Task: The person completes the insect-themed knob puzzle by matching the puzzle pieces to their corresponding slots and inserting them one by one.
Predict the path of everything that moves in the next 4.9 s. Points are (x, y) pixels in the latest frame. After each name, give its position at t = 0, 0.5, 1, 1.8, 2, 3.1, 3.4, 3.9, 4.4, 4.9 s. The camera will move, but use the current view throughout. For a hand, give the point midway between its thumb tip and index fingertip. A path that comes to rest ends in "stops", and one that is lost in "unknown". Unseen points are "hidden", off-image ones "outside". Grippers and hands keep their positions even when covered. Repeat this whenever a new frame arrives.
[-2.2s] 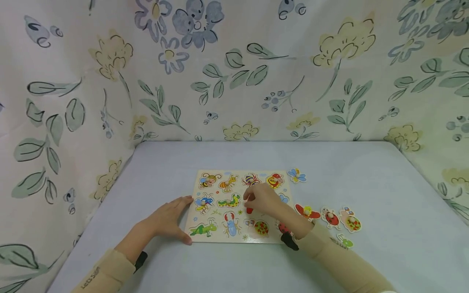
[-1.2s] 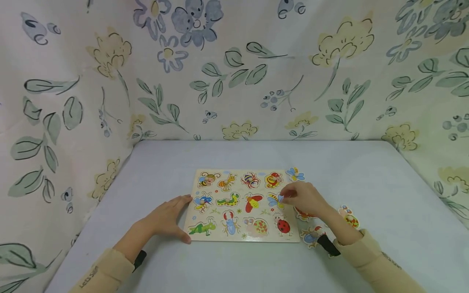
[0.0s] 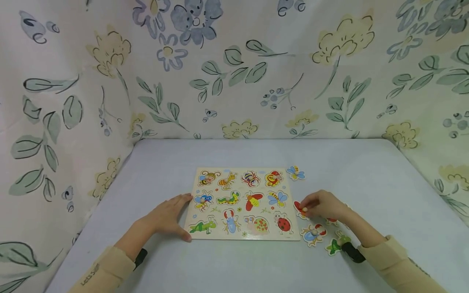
red-winged firefly puzzle piece: (304, 209) (303, 208) (304, 206) (294, 201) (286, 201) (258, 201) (255, 201) stops
right hand: (303, 214) (304, 213) (301, 207) (292, 200) (285, 199) (260, 199) (257, 200) (250, 200) stops

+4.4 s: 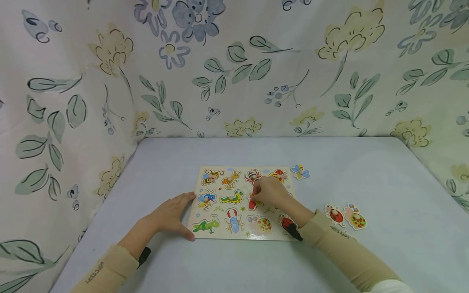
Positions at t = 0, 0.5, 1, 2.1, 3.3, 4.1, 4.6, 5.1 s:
blue-winged dragonfly puzzle piece: (300, 172) (300, 172) (300, 172) hidden (298, 171) (299, 172) (292, 182) (286, 189)
right hand: (252, 200) (253, 200) (254, 199) (286, 175) (301, 174) (303, 176) (295, 183) (289, 190)

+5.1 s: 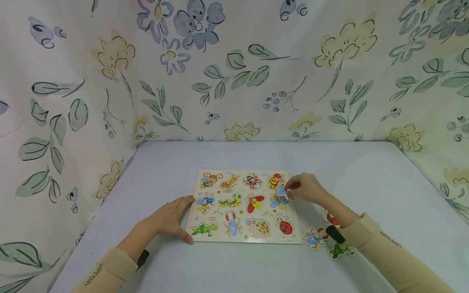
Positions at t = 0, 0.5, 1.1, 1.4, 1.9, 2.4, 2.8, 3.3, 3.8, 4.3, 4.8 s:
blue-winged dragonfly puzzle piece: (284, 192) (279, 200) stops
right hand: (287, 193) (283, 202) (279, 205) (279, 204) (280, 201) (288, 197) (304, 194) (317, 207) (325, 220) (338, 241) (341, 251)

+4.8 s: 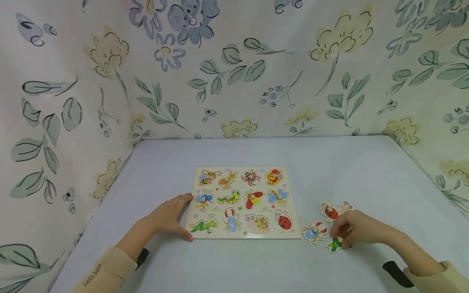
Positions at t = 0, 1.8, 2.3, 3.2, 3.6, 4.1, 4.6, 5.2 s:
green grasshopper puzzle piece: (337, 243) (335, 240) (325, 235) (310, 231) (303, 230) (292, 230) (282, 229) (270, 226)
right hand: (339, 245) (338, 243) (330, 238) (315, 233) (307, 233) (295, 232) (286, 231) (275, 227)

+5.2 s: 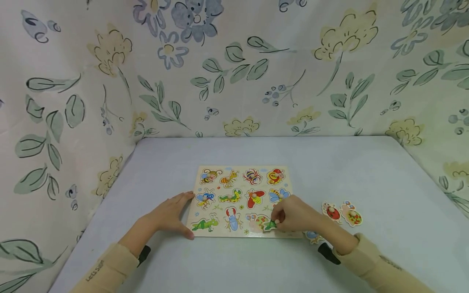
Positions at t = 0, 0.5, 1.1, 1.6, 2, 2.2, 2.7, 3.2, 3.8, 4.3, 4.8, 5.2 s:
green grasshopper puzzle piece: (272, 225) (259, 227) (246, 228) (234, 228) (221, 227) (216, 227) (202, 226) (201, 226) (200, 225) (204, 224) stops
right hand: (276, 227) (263, 228) (250, 228) (238, 228) (225, 227) (220, 228) (208, 226) (203, 226) (201, 227) (209, 222) (233, 217) (251, 221)

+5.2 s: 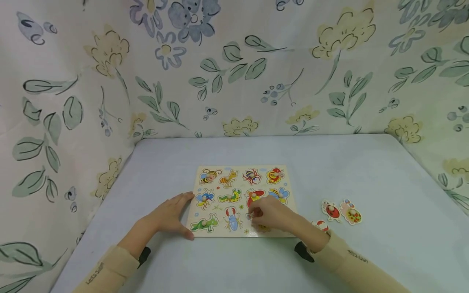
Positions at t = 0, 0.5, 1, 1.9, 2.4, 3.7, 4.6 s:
blue stag beetle puzzle piece: (320, 226) (320, 226) (320, 226) (313, 232) (313, 229) (280, 217) (246, 218)
right hand: (250, 220) (281, 222) (293, 224) (314, 233) (313, 230) (275, 218) (242, 218)

